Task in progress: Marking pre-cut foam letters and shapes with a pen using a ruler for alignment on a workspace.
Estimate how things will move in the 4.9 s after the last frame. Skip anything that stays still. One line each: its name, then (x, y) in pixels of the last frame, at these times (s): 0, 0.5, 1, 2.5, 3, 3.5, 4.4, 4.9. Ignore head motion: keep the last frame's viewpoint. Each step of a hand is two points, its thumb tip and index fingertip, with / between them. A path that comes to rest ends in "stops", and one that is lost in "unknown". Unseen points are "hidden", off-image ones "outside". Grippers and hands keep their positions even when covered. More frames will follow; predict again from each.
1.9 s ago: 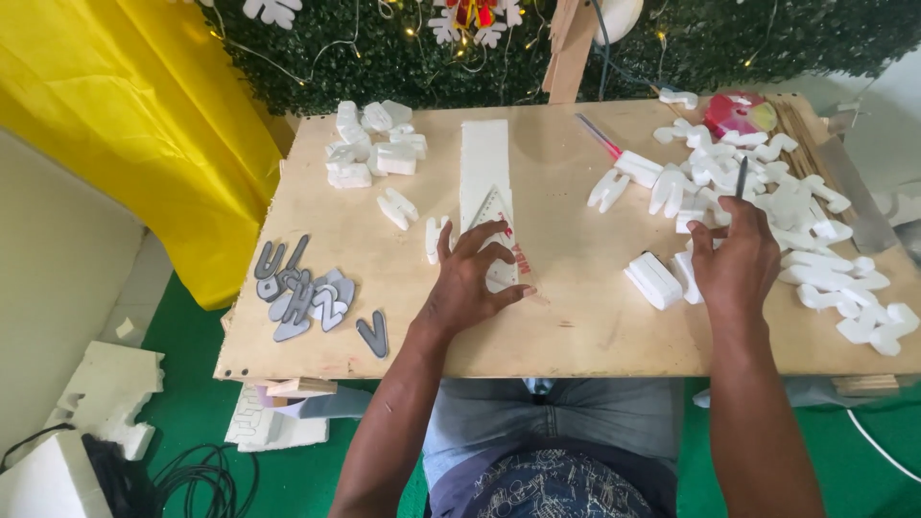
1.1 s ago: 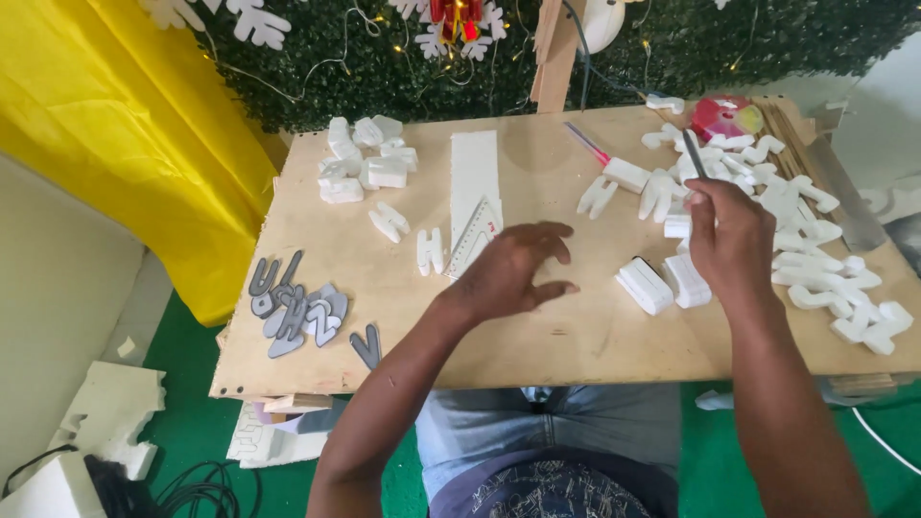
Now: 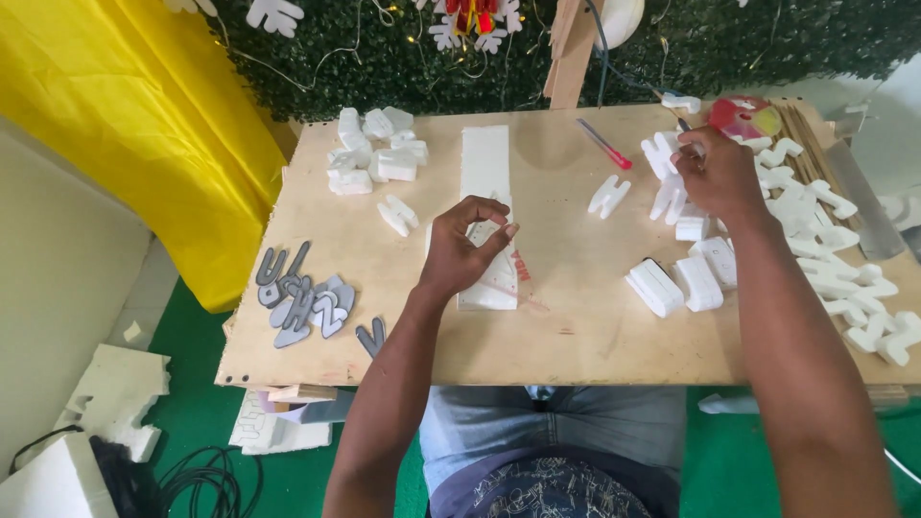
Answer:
black pen: (688, 134) (702, 117) (696, 102) (706, 136) (690, 187) (618, 245) (669, 257) (639, 250)
thick white foam letter: (692, 226) (692, 226) (692, 226) (679, 229) (656, 229) (584, 284) (583, 276) (580, 268)
white foam letter U: (669, 199) (669, 199) (669, 199) (668, 186) (671, 201) (675, 221) stops
left hand: (512, 229)/(505, 228) (515, 232)/(505, 229) (515, 232)/(506, 230) (513, 237)/(508, 231) (517, 239)/(513, 230) (560, 293)/(575, 256) (560, 297)/(570, 260) (557, 296)/(562, 253)
right hand: (680, 156)/(680, 141) (677, 157)/(691, 127) (669, 158)/(679, 122) (667, 189)/(692, 152) (663, 240)/(679, 193) (618, 274)/(611, 247) (668, 276)/(660, 262) (616, 285)/(624, 264)

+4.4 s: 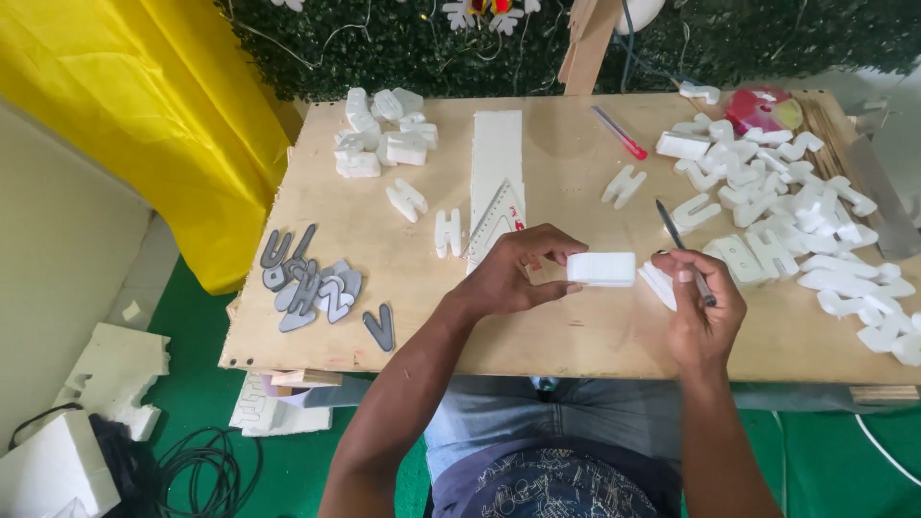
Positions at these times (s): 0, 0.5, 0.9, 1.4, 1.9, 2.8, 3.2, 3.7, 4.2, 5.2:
black pen: (685, 252) (655, 244) (643, 245) (633, 250) (617, 240) (595, 255) (579, 258) (586, 267) stops
clear triangular ruler: (501, 230) (501, 230) (501, 230) (501, 230) (516, 246) (528, 255) (538, 263) (540, 264) stops
thick white foam letter: (602, 269) (598, 260) (594, 267) (584, 277) (584, 264) (574, 273) (566, 277) stops
left hand: (573, 289)/(586, 252) (570, 288)/(577, 244) (574, 300)/(582, 260) (566, 294)/(572, 266) (537, 270)/(529, 216) (544, 300)/(555, 246) (547, 313)/(563, 256) (561, 312)/(546, 231) (556, 320)/(555, 242) (560, 321)/(556, 242)
right hand: (683, 271)/(675, 257) (629, 279)/(638, 257) (607, 285)/(632, 250) (610, 287)/(620, 260) (588, 295)/(607, 258) (582, 303)/(588, 274) (574, 309)/(576, 282) stops

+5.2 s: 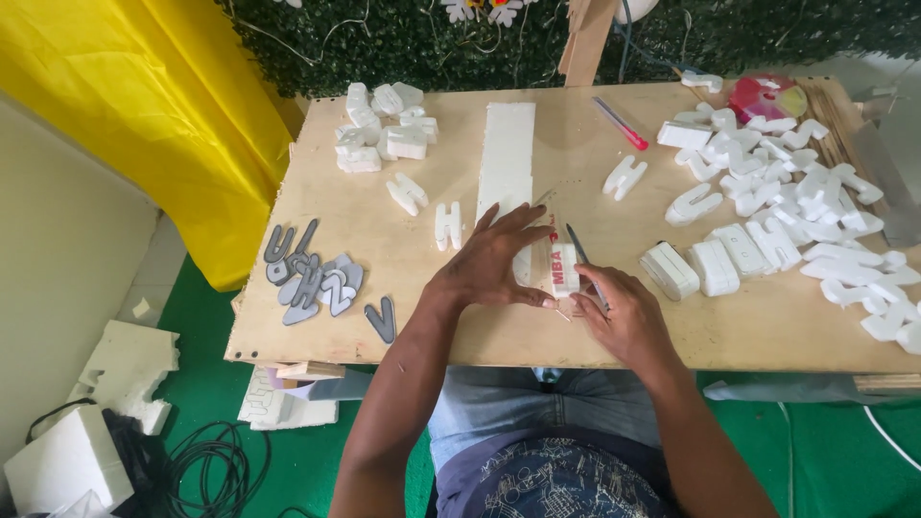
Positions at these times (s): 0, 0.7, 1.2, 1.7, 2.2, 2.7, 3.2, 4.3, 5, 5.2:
black pen: (586, 263) (586, 264) (608, 263) (599, 272) (598, 274) (603, 288) (635, 294) (590, 254) (597, 237) (604, 235)
clear triangular ruler: (541, 258) (541, 257) (539, 257) (538, 258) (538, 259) (539, 260) (538, 260) (529, 232) stops
thick white foam letter: (566, 269) (564, 269) (564, 271) (564, 271) (564, 271) (564, 271) (564, 271) (569, 266) (581, 262) (584, 262)
left hand: (558, 311)/(554, 233) (560, 310)/(554, 233) (558, 311)/(552, 232) (556, 311)/(552, 233) (557, 311)/(553, 232) (557, 311)/(553, 233) (557, 310)/(545, 243) (541, 283)/(519, 248) stops
right hand: (577, 298)/(577, 269) (578, 299)/(576, 270) (607, 284)/(595, 264) (601, 291)/(590, 271) (598, 293)/(588, 272) (605, 301)/(594, 284) (642, 305)/(625, 287) (567, 293)/(577, 257) (581, 289)/(587, 261) (588, 281)/(594, 258)

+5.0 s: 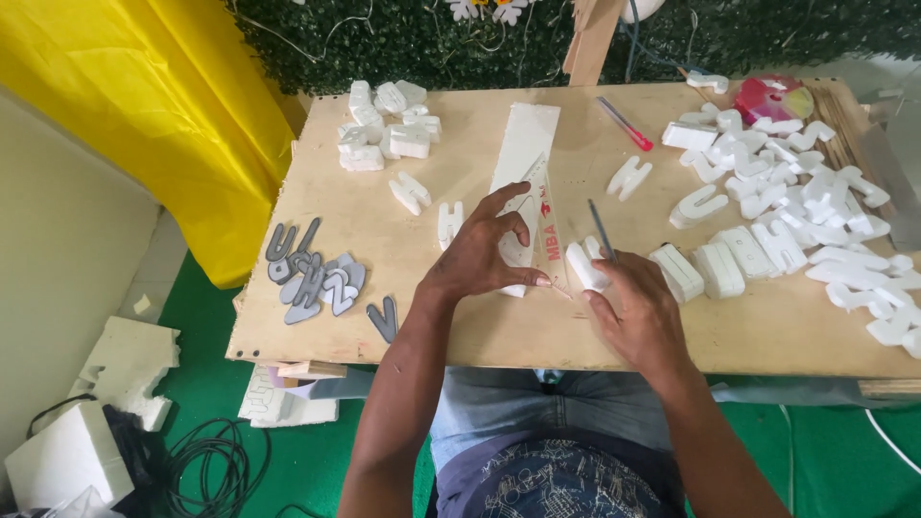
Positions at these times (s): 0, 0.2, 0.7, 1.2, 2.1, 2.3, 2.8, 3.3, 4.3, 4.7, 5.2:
black pen: (603, 237) (610, 236) (611, 258) (594, 265) (592, 265) (592, 265) (592, 266) (593, 266) (603, 275) (604, 284) (641, 313)
clear triangular ruler: (537, 230) (538, 233) (542, 241) (541, 253) stops
thick white foam letter: (587, 263) (590, 263) (585, 267) (568, 269) stops
left hand: (548, 283)/(523, 246) (549, 284)/(524, 249) (551, 291)/(529, 255) (547, 299)/(531, 263) stops
right hand: (587, 290)/(593, 262) (594, 282)/(600, 259) (587, 296)/(598, 263) (576, 298)/(582, 266) (575, 300)/(579, 268) (575, 301)/(580, 268) (575, 301)/(579, 267) (574, 300)/(581, 268) (611, 290)/(592, 267) (611, 296)/(593, 277) (653, 324)/(626, 306)

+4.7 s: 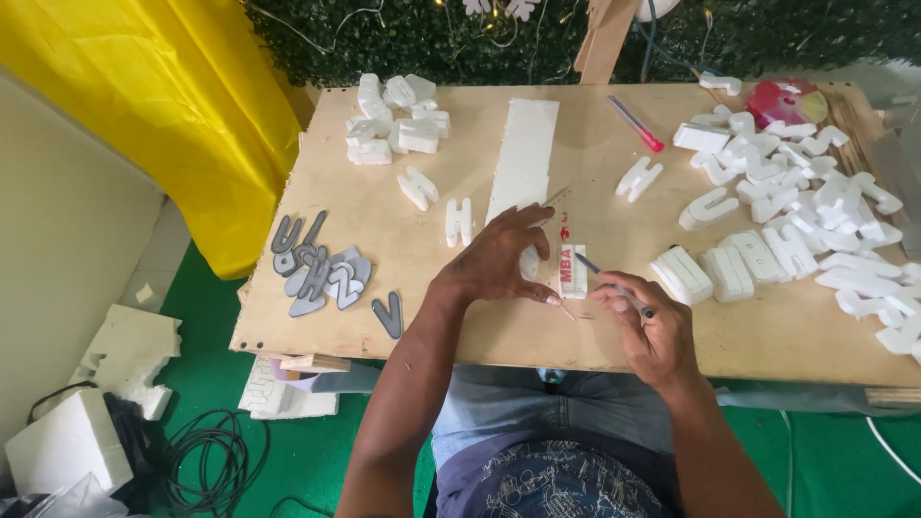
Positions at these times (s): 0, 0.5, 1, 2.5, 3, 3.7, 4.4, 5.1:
black pen: (613, 283) (650, 313) (632, 273) (702, 170) (724, 191) (663, 157) (675, 175) (609, 290)
clear triangular ruler: (550, 256) (549, 255) (543, 231) (536, 227) (536, 225) (540, 229) (539, 227) (541, 235)
thick white foam letter: (573, 270) (573, 270) (573, 270) (675, 213) (662, 222) stops
white foam letter H: (639, 178) (639, 178) (639, 178) (639, 178) (639, 178) (639, 178) (666, 178) (593, 269)
left hand: (557, 303)/(546, 260) (557, 303)/(545, 265) (554, 282)/(539, 249) (548, 279)/(528, 250) (546, 275)/(529, 248) (555, 276)/(534, 245) (554, 276)/(533, 246) (551, 286)/(535, 255)
right hand: (620, 295)/(601, 276) (662, 325)/(635, 306) (627, 294)/(617, 277) (683, 232)/(694, 191) (710, 209)/(716, 182) (665, 168)/(668, 161) (660, 195)/(681, 143) (604, 297)/(603, 255)

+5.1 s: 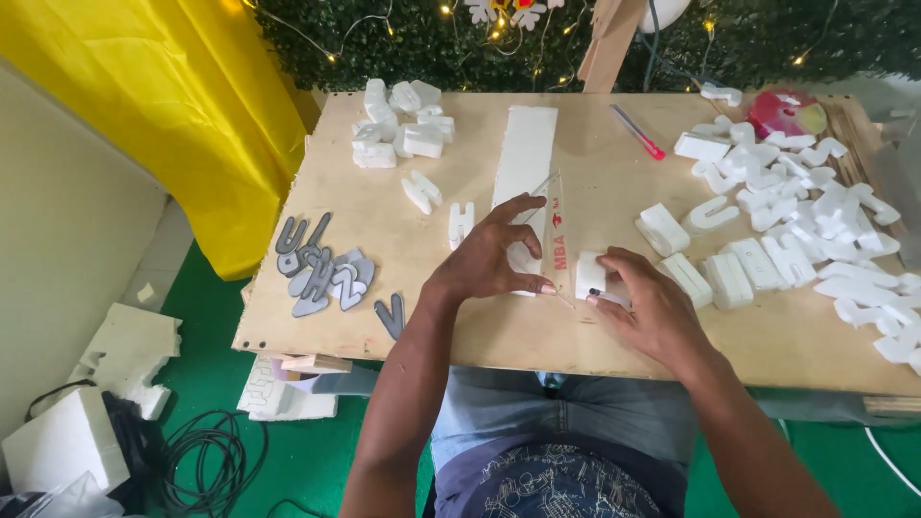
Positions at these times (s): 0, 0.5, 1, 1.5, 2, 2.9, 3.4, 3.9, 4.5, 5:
black pen: (609, 296) (594, 309) (586, 317) (584, 320) (586, 319) (587, 318) (611, 313) (650, 298) (606, 283) (601, 309)
clear triangular ruler: (543, 240) (545, 253) stops
white foam letter H: (593, 275) (572, 280) (567, 279) stops
left hand: (552, 291)/(537, 260) (550, 301)/(540, 268) (550, 301)/(542, 266) (550, 299)/(540, 267) (552, 304)/(540, 266) (558, 311)/(560, 238) stops
right hand: (604, 303)/(603, 262) (583, 315)/(585, 271) (573, 309)/(585, 274) (570, 308)/(582, 282) (571, 307)/(583, 281) (573, 308)/(580, 279) (588, 305)/(599, 278) (643, 296)/(625, 291) (591, 284)/(592, 274) (584, 311)/(586, 295)

